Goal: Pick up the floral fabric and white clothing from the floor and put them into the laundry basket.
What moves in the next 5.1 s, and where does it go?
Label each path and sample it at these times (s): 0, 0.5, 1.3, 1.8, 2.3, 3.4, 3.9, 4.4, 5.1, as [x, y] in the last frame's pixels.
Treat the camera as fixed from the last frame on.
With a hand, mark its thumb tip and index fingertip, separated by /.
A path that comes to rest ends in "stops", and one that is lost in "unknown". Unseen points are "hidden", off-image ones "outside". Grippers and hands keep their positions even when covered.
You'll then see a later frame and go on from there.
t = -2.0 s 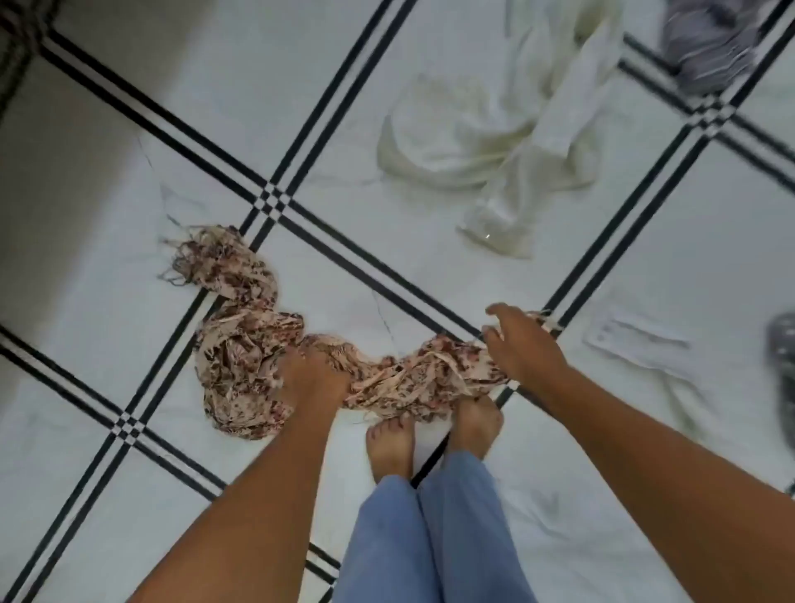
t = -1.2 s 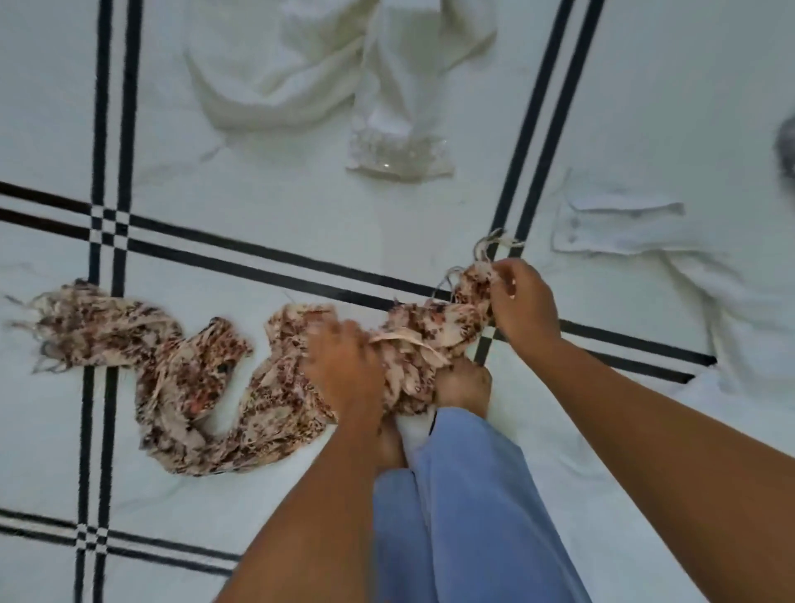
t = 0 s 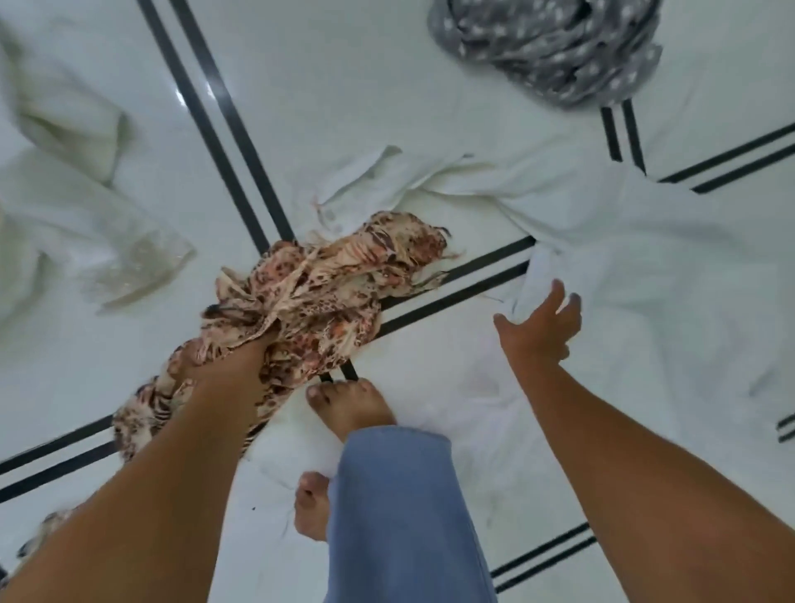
brown and peach floral fabric: [292, 311] [368, 278] hidden hidden hidden hidden hidden hidden outside
white shirt: [634, 286] [618, 278] hidden hidden hidden hidden hidden hidden hidden
left hand: [322, 331]/[312, 352] [380, 276]/[351, 267] unknown
right hand: [497, 316]/[558, 286] [540, 290]/[543, 282] unknown

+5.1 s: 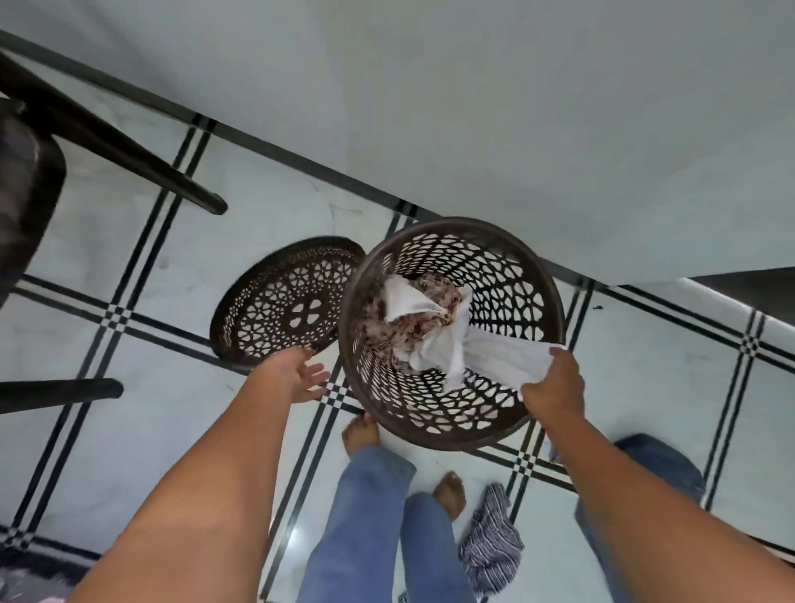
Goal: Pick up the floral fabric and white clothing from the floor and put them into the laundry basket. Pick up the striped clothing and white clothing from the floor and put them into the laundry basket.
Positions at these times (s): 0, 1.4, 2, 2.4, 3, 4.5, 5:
white shirt: [466, 346] [638, 474] hidden hidden hidden hidden hidden
purple striped garment: [489, 545] [489, 545] [489, 545] [489, 545] [466, 600] [597, 307] outside
cream white garment: outside outside outside outside outside [583, 393] outside
brown perforated basket lid: [296, 307] [312, 312] stops
left hand: [308, 355]/[316, 354] [686, 585]/[708, 594] outside outside outside [528, 364]/[539, 343] outside
right hand: [523, 385]/[551, 351] [639, 567]/[631, 553] outside outside [367, 551]/[368, 555] [574, 405]/[563, 397] outside

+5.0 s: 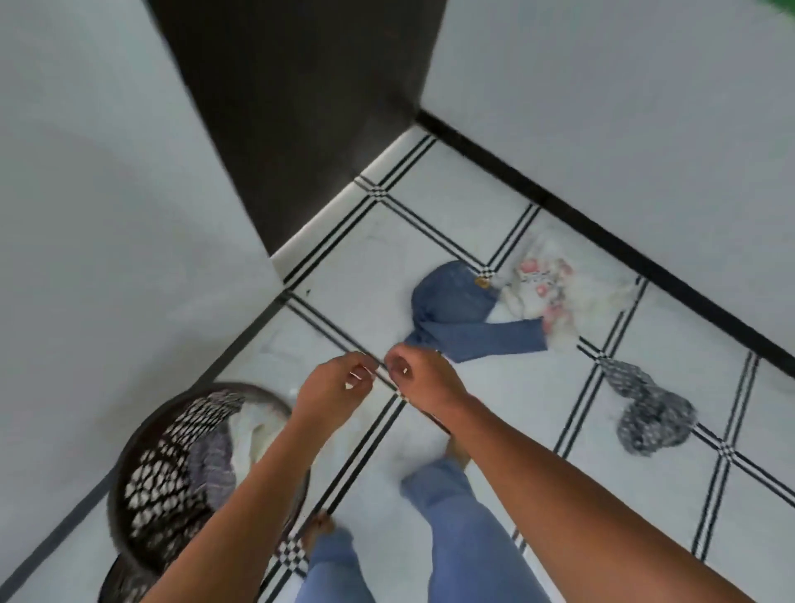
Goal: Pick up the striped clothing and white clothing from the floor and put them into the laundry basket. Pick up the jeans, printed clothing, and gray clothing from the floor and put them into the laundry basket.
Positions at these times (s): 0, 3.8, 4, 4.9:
blue jeans: [462, 317] [589, 259] [587, 227] [97, 511]
white garment with pink print: [553, 288] [689, 279] [743, 246] outside
gray star-patterned garment: [651, 413] [689, 242] [755, 165] outside
left hand: [367, 382]/[376, 371] [676, 253]/[656, 232] [692, 216]/[679, 196] [146, 596]/[76, 577]
right hand: [391, 370]/[386, 365] [697, 225]/[665, 233] [729, 222]/[697, 141] outside

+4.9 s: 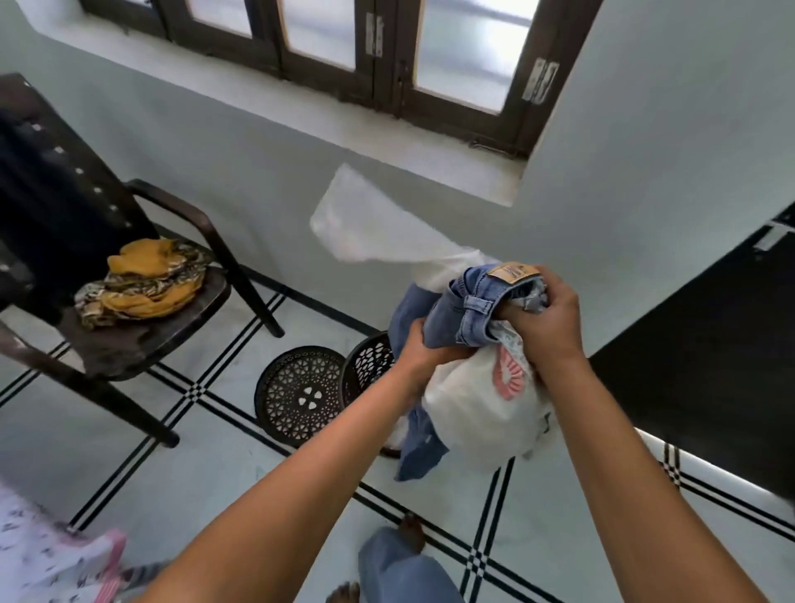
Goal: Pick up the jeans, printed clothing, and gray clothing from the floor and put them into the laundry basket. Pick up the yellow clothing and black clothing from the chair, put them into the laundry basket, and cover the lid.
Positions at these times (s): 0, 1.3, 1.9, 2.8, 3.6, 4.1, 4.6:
blue jeans: [453, 323] [379, 435] [384, 369] [377, 405] [380, 405] [391, 421] [391, 421]
white garment with pink print: [484, 398] [436, 377] [436, 377] [367, 444] [383, 448] stops
gray star-patterned garment: [532, 296] [435, 361] [430, 384] [430, 384] [430, 384] hidden hidden
yellow patterned garment: [143, 281] [143, 281] [143, 281] [143, 281] [143, 281] [143, 281] [174, 295]
left hand: [476, 350]/[456, 323] [379, 463]/[382, 461] [402, 380]/[392, 373] [334, 491]/[350, 473] [358, 436]/[356, 400] [183, 309]/[182, 305] [117, 293]/[114, 303]
right hand: [489, 303]/[505, 282] [468, 385]/[462, 379] [463, 420]/[466, 408] [389, 393]/[394, 372] [386, 398]/[388, 390] [222, 307]/[215, 301] [133, 264]/[141, 250]

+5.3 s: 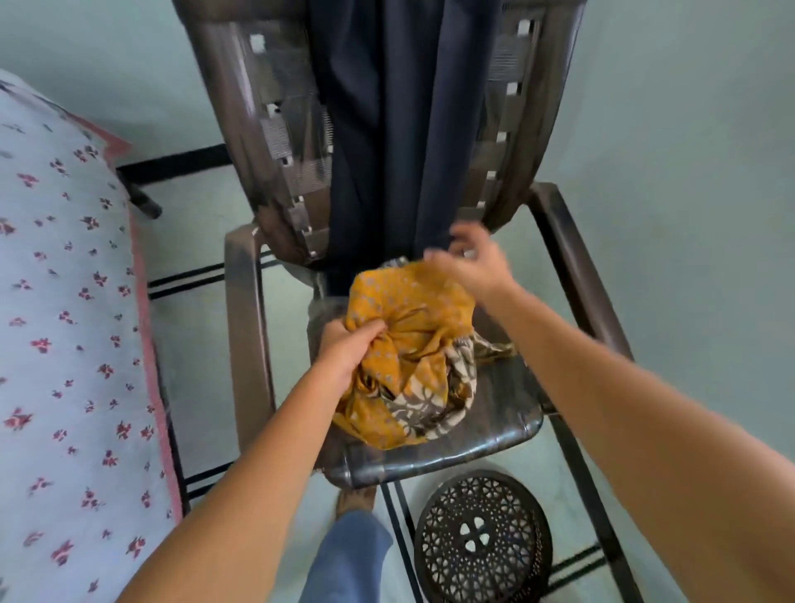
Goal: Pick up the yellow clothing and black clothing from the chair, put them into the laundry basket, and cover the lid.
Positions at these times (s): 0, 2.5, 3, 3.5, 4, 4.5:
yellow patterned garment: [407, 354] outside outside outside outside outside
black garment: [397, 131] hidden outside outside outside outside
left hand: [386, 320]/[377, 324] outside outside outside outside [436, 580]/[422, 560]

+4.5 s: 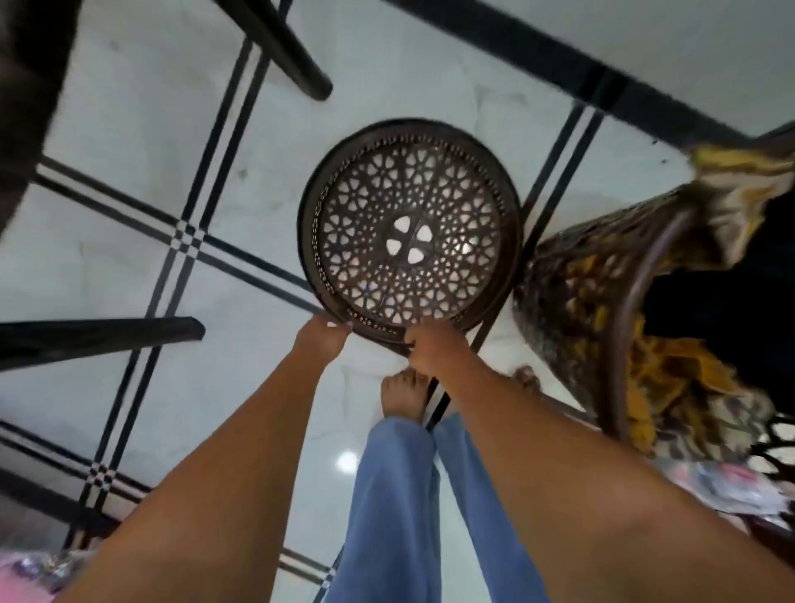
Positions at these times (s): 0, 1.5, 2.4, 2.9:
yellow patterned garment: [689, 373] [624, 416] hidden hidden
brown perforated basket lid: [410, 236] outside outside outside
right hand: [414, 353]/[408, 338] [724, 370]/[698, 343] outside outside

